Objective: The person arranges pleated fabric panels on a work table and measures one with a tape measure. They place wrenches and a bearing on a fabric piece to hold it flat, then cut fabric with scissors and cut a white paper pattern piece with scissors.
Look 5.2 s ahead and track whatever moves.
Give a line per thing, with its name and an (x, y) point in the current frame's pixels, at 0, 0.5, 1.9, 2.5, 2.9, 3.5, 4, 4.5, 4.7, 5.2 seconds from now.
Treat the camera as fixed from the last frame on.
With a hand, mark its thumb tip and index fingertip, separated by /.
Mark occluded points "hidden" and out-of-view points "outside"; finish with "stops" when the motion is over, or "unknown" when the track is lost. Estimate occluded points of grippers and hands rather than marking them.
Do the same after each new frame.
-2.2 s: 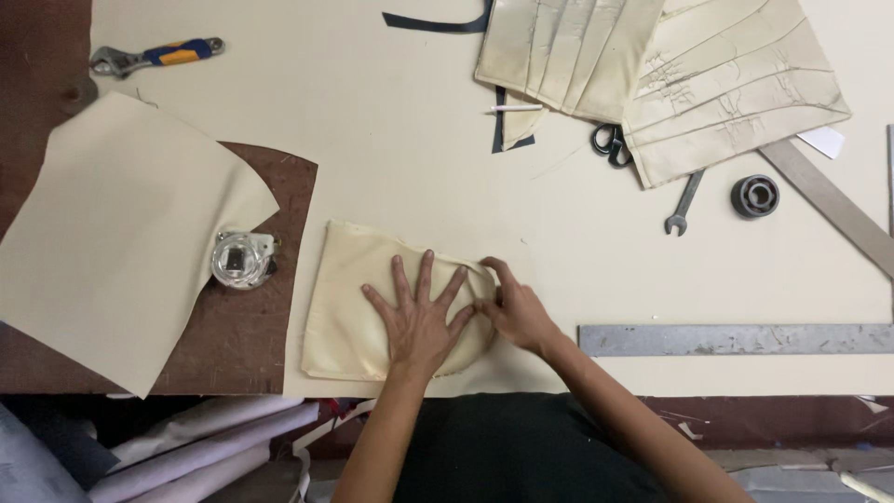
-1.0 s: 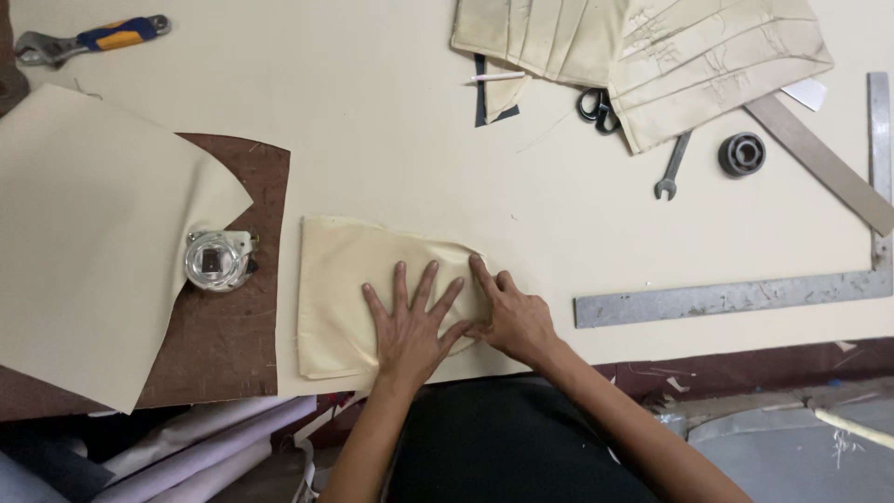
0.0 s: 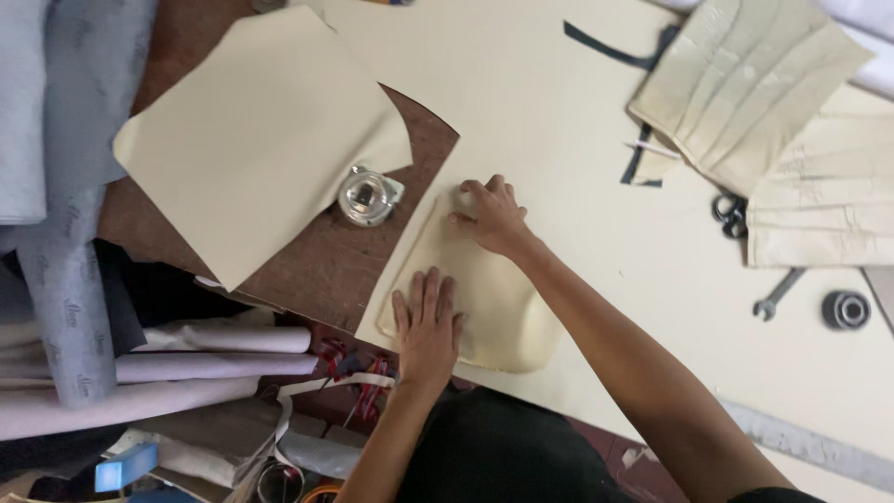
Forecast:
left hand: (459, 316)/(448, 281) (428, 276)/(427, 273) (411, 305)/(432, 265) (405, 332)/(415, 297) (404, 334)/(400, 314) (399, 333)/(393, 326) (392, 322)/(383, 306) (393, 343)/(409, 293) (385, 326)/(407, 285) (350, 339)/(371, 296)
right hand: (455, 222)/(465, 187) (477, 216)/(470, 205) (463, 234)/(462, 206) (442, 283)/(456, 214) (442, 280)/(455, 210) (443, 276)/(453, 209) (444, 276)/(455, 210) (445, 278)/(457, 203) (448, 280)/(457, 202) (427, 279)/(436, 216)

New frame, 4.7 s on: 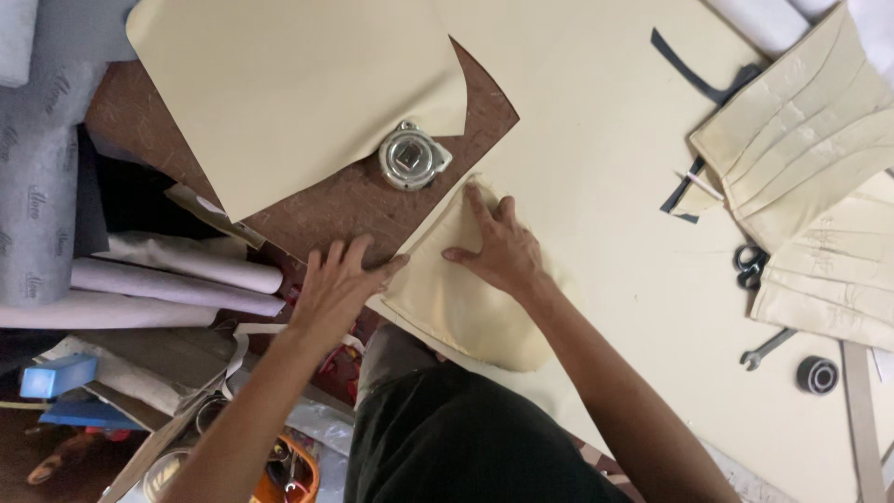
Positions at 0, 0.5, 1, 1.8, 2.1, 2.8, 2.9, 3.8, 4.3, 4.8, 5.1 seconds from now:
dark open-end wrench: (768, 347) (768, 347) (755, 337) (570, 307) (436, 311) (429, 309) (432, 309) (443, 313) stops
left hand: (373, 291)/(405, 254) (331, 295)/(361, 257) (324, 284)/(354, 247) (371, 293)/(402, 256) (371, 293)/(404, 257) (366, 297)/(399, 259) (366, 294)/(395, 257) (435, 260)/(428, 229) (428, 234)/(420, 210) (413, 237)/(439, 207) (389, 243)/(417, 204)
right hand: (446, 259)/(474, 182) (426, 253)/(450, 191) (719, 304)/(772, 329) (576, 341)/(573, 323) (448, 326)/(440, 311) (437, 328)/(428, 307) (441, 320)/(434, 292) (461, 244)/(468, 191) (459, 243)/(466, 191) (445, 243)/(453, 191) (428, 246)/(436, 192)

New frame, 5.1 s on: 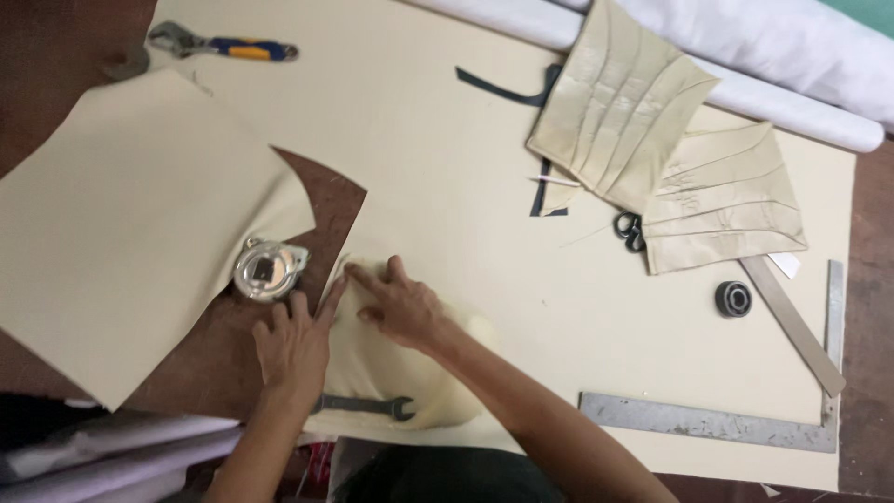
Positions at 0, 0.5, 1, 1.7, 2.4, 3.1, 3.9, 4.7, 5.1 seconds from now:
small rounded cream fabric piece: (391, 361) (391, 361) (391, 361) (391, 361) (391, 361) (391, 361) (390, 344) (393, 343) (396, 338)
dark ball bearing: (733, 299) (733, 299) (733, 299) (721, 305) (715, 304) (455, 354) stops
left hand: (325, 330)/(338, 281) (385, 332)/(346, 290) (348, 338)/(308, 298) (367, 334)/(328, 294) (401, 319)/(363, 278) (380, 327)/(360, 283) (380, 359)/(422, 322) (424, 379)/(448, 336) (429, 399)/(451, 346)
right hand: (364, 317)/(351, 264) (377, 302)/(359, 263) (549, 264)/(563, 246) (674, 297)/(742, 296) (686, 283)/(707, 293) (428, 387)/(449, 327) (440, 324)/(438, 325) (451, 349)/(460, 351) (439, 387)/(454, 375)

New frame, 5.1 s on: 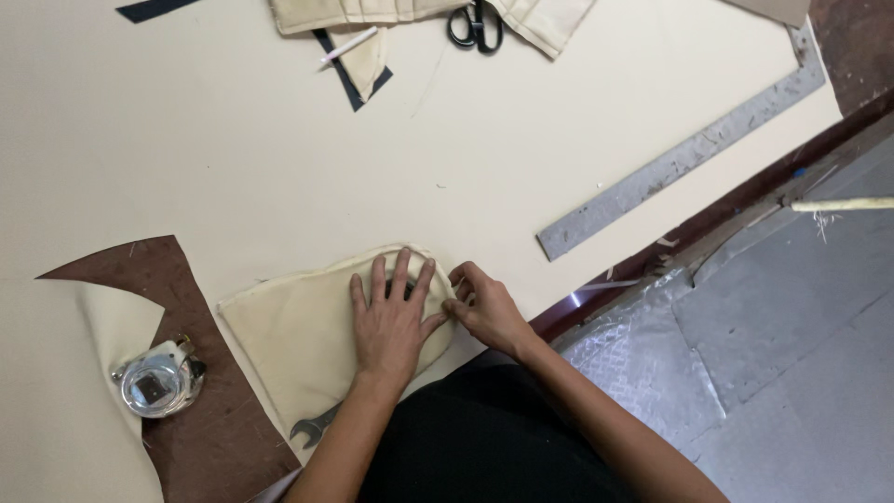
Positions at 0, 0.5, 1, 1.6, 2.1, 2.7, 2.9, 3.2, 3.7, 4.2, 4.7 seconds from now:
blue and yellow adjustable wrench: outside outside outside outside outside (356, 273) (349, 274) (345, 270) (353, 277) stops
left hand: (446, 317)/(431, 262) (440, 326)/(434, 265) (437, 338)/(431, 265) (345, 242)/(337, 208) outside (367, 281)/(370, 254) (368, 279)/(372, 252) (357, 275)/(361, 250) (382, 256)/(384, 236) (388, 267)/(387, 253) (386, 251)/(398, 237)
right hand: (446, 302)/(453, 281) (439, 310)/(442, 263) (439, 328)/(438, 284) (474, 306)/(476, 269) (477, 322)/(477, 281) (446, 323)/(445, 282) (437, 328)/(437, 283) (431, 329)/(429, 285) (424, 272)/(428, 246) (419, 275)/(420, 267) (421, 262)/(420, 241)

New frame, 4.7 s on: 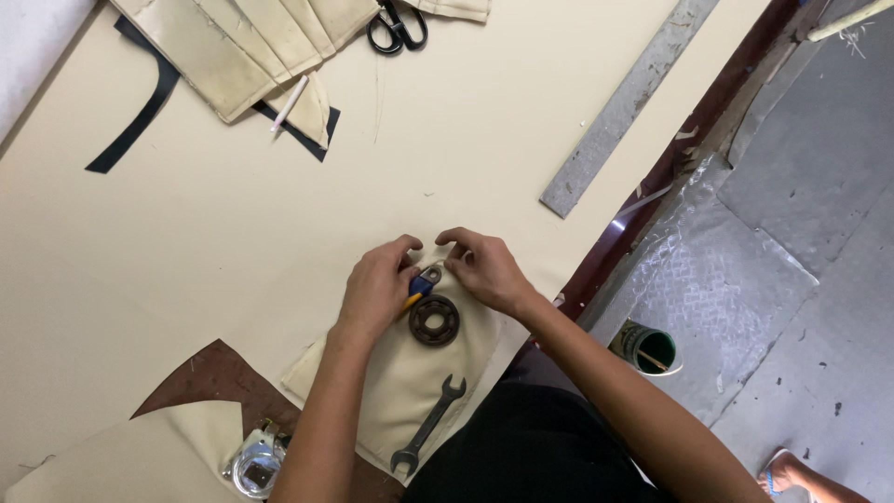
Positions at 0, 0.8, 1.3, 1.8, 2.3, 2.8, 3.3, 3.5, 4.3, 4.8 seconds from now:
round grey metal disc weight: outside outside outside outside outside outside outside outside outside (53, 472)
left hand: (412, 267)/(418, 249) (426, 301)/(419, 277) (410, 299)/(409, 274) (409, 292)/(405, 268) (393, 304)/(392, 282) (331, 345)/(328, 333) (352, 327)/(335, 321) (361, 317)/(344, 313) (386, 294)/(372, 294) (117, 423)/(86, 428)
right hand: (448, 263)/(440, 244) (460, 280)/(438, 258) (457, 276)/(440, 254) (462, 267)/(446, 244) (470, 261)/(459, 231) (484, 248)/(476, 216) (406, 375)/(371, 349) (425, 385)/(384, 354) (465, 379)/(401, 308) (475, 377)/(410, 309)

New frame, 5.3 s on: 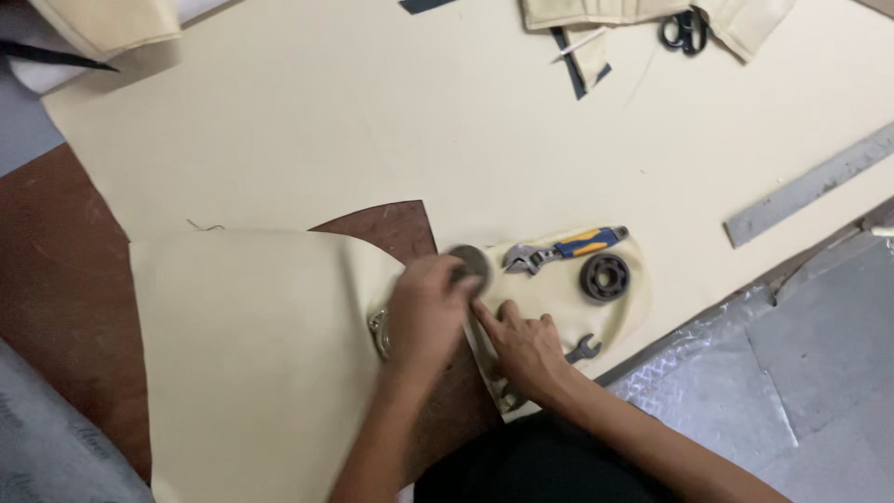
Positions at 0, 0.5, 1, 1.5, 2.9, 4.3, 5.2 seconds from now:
dark ball bearing: (603, 277) (603, 277) (603, 277) (603, 277) (603, 277) (607, 277) (609, 296)
left hand: (451, 280)/(443, 263) (447, 292)/(447, 261) (425, 285)/(434, 258) (429, 284)/(434, 259) (546, 304)/(566, 277) (518, 303)/(543, 262) (518, 319)/(540, 269)
right hand: (498, 373)/(478, 308) (477, 377)/(455, 307) (458, 284)/(448, 263) (470, 340)/(460, 312) (566, 302)/(584, 280) (531, 309)/(545, 280) (532, 312)/(544, 278)

